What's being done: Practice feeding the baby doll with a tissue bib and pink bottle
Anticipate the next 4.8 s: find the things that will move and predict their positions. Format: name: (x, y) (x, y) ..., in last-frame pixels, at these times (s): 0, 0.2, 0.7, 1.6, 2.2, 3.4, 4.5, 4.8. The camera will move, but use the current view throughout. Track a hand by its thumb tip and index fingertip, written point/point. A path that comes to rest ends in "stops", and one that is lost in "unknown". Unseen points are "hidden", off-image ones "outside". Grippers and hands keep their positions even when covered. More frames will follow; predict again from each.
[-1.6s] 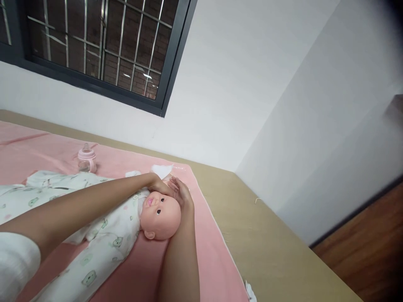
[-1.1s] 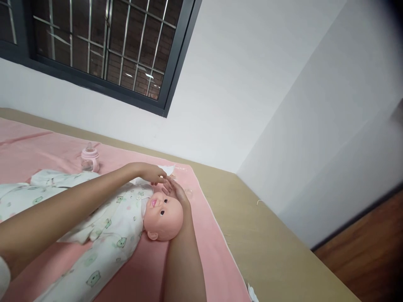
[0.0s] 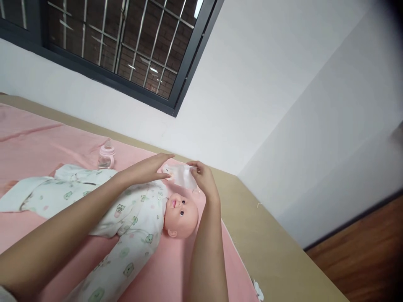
white tissue: (182, 175) (178, 175) (164, 184) (160, 211) (159, 209) (167, 201) (165, 203) (161, 208)
left hand: (170, 175)/(174, 156) (174, 176)/(176, 160) (171, 175)/(170, 176) (171, 204)/(165, 200) (168, 200)/(164, 198) (173, 195)/(177, 195) (172, 195)/(168, 196) (169, 204)/(163, 199)
right hand: (193, 171)/(186, 165) (187, 168)/(180, 162) (189, 166)/(187, 160) (184, 186)/(184, 183) stops

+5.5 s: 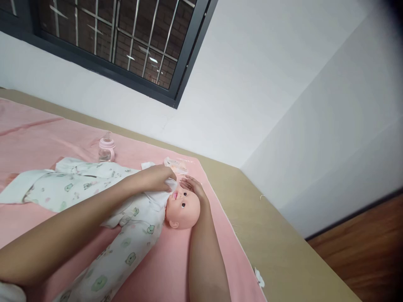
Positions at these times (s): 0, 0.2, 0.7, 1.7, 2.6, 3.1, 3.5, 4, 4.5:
white tissue: (164, 193) (165, 192) (169, 188) (169, 189) (178, 168) (182, 157) (176, 162) stops
left hand: (168, 188)/(165, 189) (169, 187)/(166, 188) (172, 183)/(176, 186) (173, 183)/(176, 187) (165, 159)/(165, 149) (111, 123)/(102, 110) (106, 127)/(93, 113) (106, 144)/(102, 131) (110, 151)/(108, 140)
right hand: (186, 179)/(187, 176) (186, 179)/(186, 176) (186, 179)/(187, 176) (186, 179)/(186, 176) (189, 164)/(182, 162) (188, 156)/(188, 150) (180, 167)/(180, 161) (208, 176)/(204, 172) (196, 185)/(205, 178)

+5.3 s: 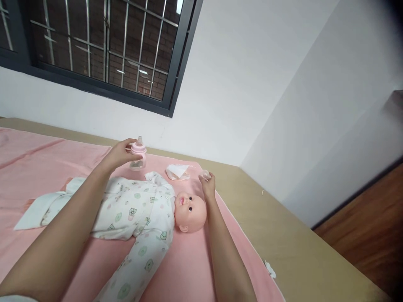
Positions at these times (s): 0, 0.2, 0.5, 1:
pink baby bottle: (138, 154) (156, 159) (172, 169) (174, 168)
clear bottle cap: (206, 176) (200, 161) (192, 157) (182, 161)
left hand: (143, 157)/(140, 144) (160, 161)/(154, 140) (174, 175)/(172, 151) (174, 176)/(173, 151)
right hand: (200, 175)/(209, 172) (197, 163)/(203, 155) (186, 161)/(196, 146) (173, 171)/(183, 148)

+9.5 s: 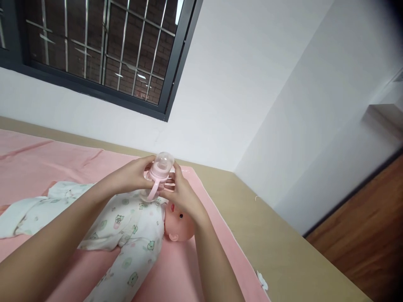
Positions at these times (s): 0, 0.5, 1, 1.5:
pink baby bottle: (159, 174) (155, 175) (117, 161) (108, 164)
clear bottle cap: (164, 162) (171, 170) (201, 186) (195, 194)
left hand: (162, 186)/(169, 165) (145, 178)/(162, 162) (121, 165)/(121, 154) (111, 169)/(109, 157)
right hand: (151, 193)/(170, 157) (165, 174)/(178, 152) (198, 186)/(203, 178) (194, 190)/(202, 183)

